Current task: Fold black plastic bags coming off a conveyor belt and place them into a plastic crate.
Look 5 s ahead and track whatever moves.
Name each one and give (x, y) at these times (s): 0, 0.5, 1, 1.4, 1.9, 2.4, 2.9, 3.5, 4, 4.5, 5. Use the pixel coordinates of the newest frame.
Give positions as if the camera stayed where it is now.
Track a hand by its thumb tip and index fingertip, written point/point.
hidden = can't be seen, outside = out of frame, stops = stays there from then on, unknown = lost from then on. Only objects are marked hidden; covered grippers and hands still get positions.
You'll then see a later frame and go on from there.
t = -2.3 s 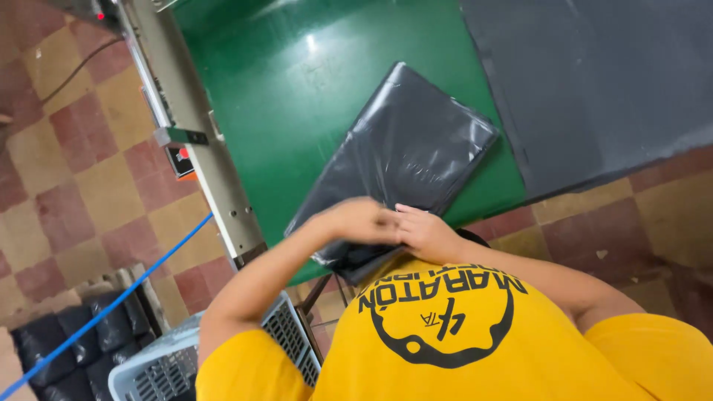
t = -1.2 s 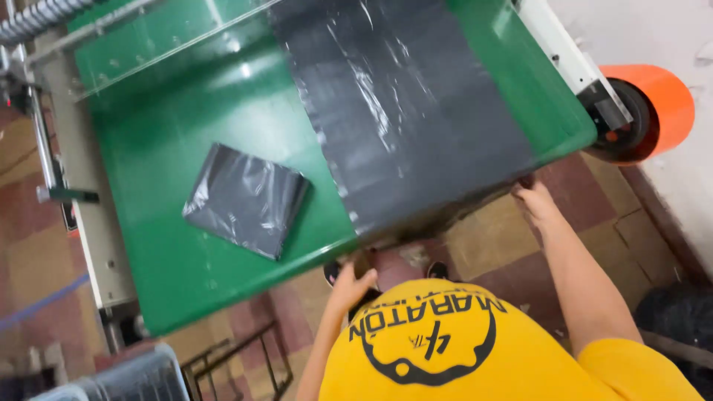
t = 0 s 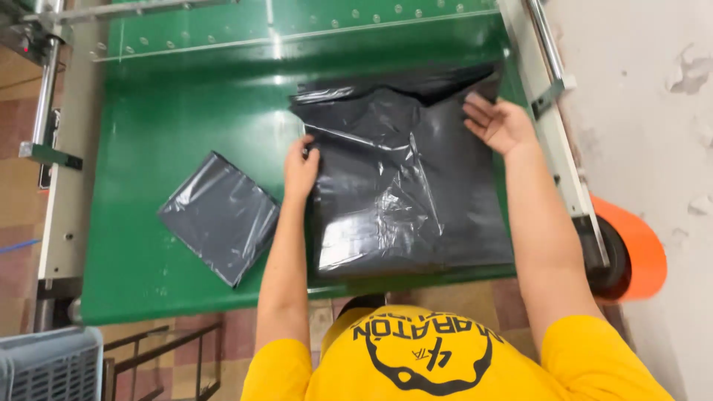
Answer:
black plastic bag: (403, 178) (394, 158) (396, 169) (409, 181) (429, 199) (441, 204) (506, 224) (487, 263) (316, 240) (323, 246) (237, 389)
left hand: (317, 152)/(313, 138) (312, 152)/(303, 132) (428, 188)/(425, 160) (323, 143)/(374, 146) (321, 175)/(309, 169) (398, 279)/(393, 276) (455, 186)/(449, 207) (451, 243)/(443, 236) (276, 197)/(262, 200) (291, 209)/(275, 207) outside
right hand: (489, 108)/(492, 101) (440, 82)/(452, 44) (440, 83)/(446, 68) (475, 111)/(470, 105) (519, 235)/(504, 226) (415, 281)/(403, 247) (529, 261)/(520, 257) (503, 286)/(513, 274) (371, 248)/(374, 236) (387, 239)/(397, 214) (282, 328)/(273, 309)

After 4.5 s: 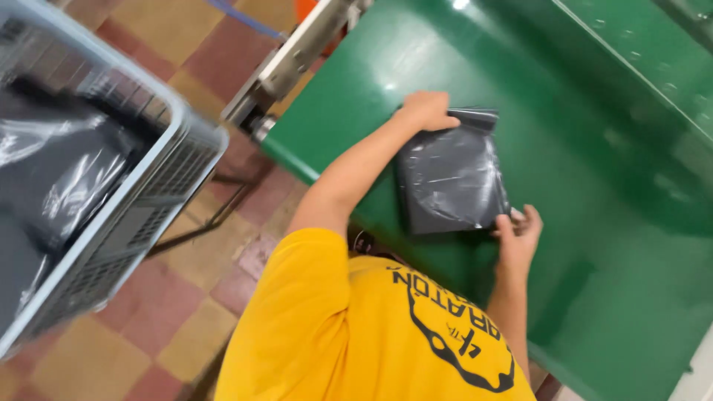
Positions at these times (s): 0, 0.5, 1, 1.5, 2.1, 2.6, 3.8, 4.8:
black plastic bag: (451, 173) (338, 197) outside outside outside stops
left hand: (456, 124)/(440, 111) (309, 177)/(299, 162) outside outside (3, 206)/outside (3, 225)/outside (26, 254)/outside outside
right hand: (499, 216)/(524, 207) (377, 196)/(380, 178) (23, 262)/(30, 241) (3, 300)/(17, 264) (243, 233)/(242, 227) (269, 216)/(264, 215) (57, 217)/(15, 179) outside

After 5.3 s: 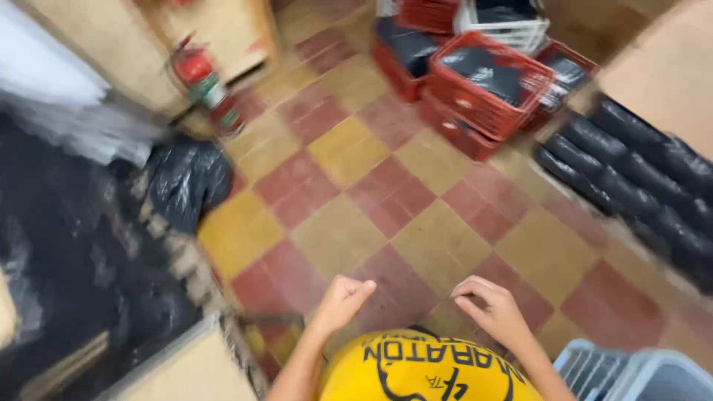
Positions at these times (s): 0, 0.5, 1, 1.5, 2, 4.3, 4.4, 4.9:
left hand: (374, 282)/(351, 308) (426, 249)/(402, 240) outside (676, 356)/(668, 348) outside outside outside outside
right hand: (455, 297)/(456, 300) (520, 298)/(524, 302) outside outside outside outside outside outside

